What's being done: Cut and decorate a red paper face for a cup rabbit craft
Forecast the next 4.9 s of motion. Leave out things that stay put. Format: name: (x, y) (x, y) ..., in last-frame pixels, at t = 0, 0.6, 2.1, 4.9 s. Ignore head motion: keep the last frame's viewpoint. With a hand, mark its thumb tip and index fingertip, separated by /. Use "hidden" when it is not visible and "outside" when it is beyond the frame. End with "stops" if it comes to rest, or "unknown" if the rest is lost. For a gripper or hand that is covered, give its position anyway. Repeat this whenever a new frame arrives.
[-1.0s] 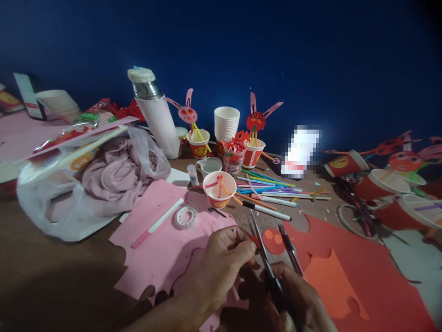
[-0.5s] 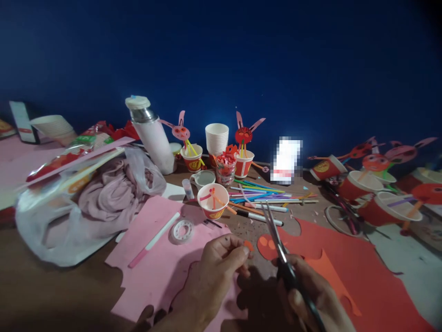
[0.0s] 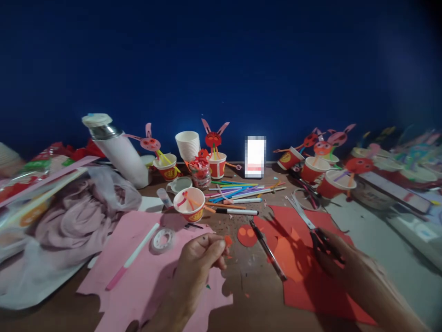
small orange paper piece: (228, 242) (240, 252) (247, 240) hidden
left hand: (227, 243)/(226, 252) (238, 251)/(236, 262) (248, 241)/(242, 249) (239, 237)/(238, 233)
right hand: (318, 247)/(315, 231) (311, 242)/(302, 244) (249, 241)/(254, 251) unknown

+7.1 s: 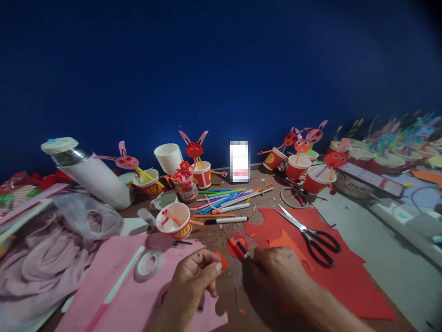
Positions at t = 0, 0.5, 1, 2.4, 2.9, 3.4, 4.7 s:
small orange paper piece: (224, 264) (236, 253) (246, 244) (237, 268) (231, 284) (242, 259) hidden
dark ballpoint pen: (244, 252) (285, 225) stops
left hand: (222, 264)/(217, 268) (230, 250)/(226, 264) (233, 267)/(236, 253) (221, 278)/(228, 270) unknown
right hand: (256, 258)/(261, 267) (246, 249)/(240, 256) (249, 243)/(253, 256) (239, 263)/(247, 276) (237, 280)/(237, 291) (247, 256)/(250, 267) (297, 200)/(295, 208)

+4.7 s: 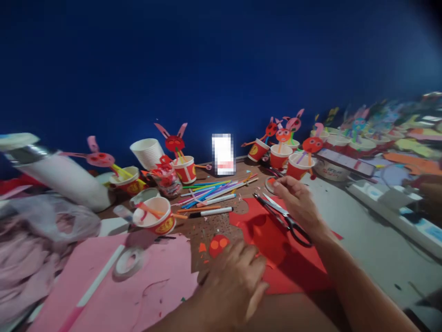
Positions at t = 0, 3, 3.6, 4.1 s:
paper cup with orange straws: (154, 216) (150, 224) (146, 226) (142, 232)
right hand: (276, 183)/(275, 191) (167, 237)/(165, 243) (166, 228)/(163, 233) (169, 242)/(161, 247)

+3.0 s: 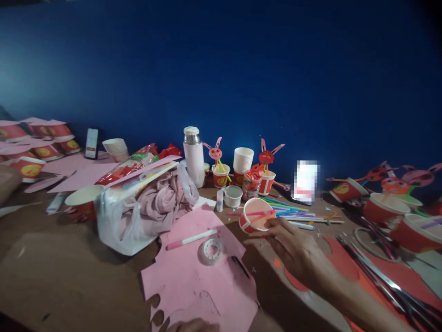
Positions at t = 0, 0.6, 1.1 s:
right hand: (271, 236)/(264, 240) (264, 227)/(258, 231) (274, 241)/(267, 242)

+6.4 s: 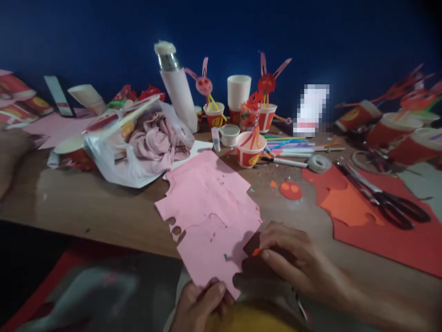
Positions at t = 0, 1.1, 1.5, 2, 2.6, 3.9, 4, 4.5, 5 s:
small orange paper piece: (256, 252) (234, 296) (235, 293) (235, 296) (235, 297) (235, 298) (234, 298) (235, 300) (237, 301)
right hand: (262, 253)/(259, 267) (237, 294)/(250, 322) (248, 293)/(253, 321) (242, 305)/(242, 319) (246, 296)/(254, 329) (236, 305)/(241, 314) (240, 300)/(245, 306) (234, 300)/(242, 311) (235, 300)/(243, 303)

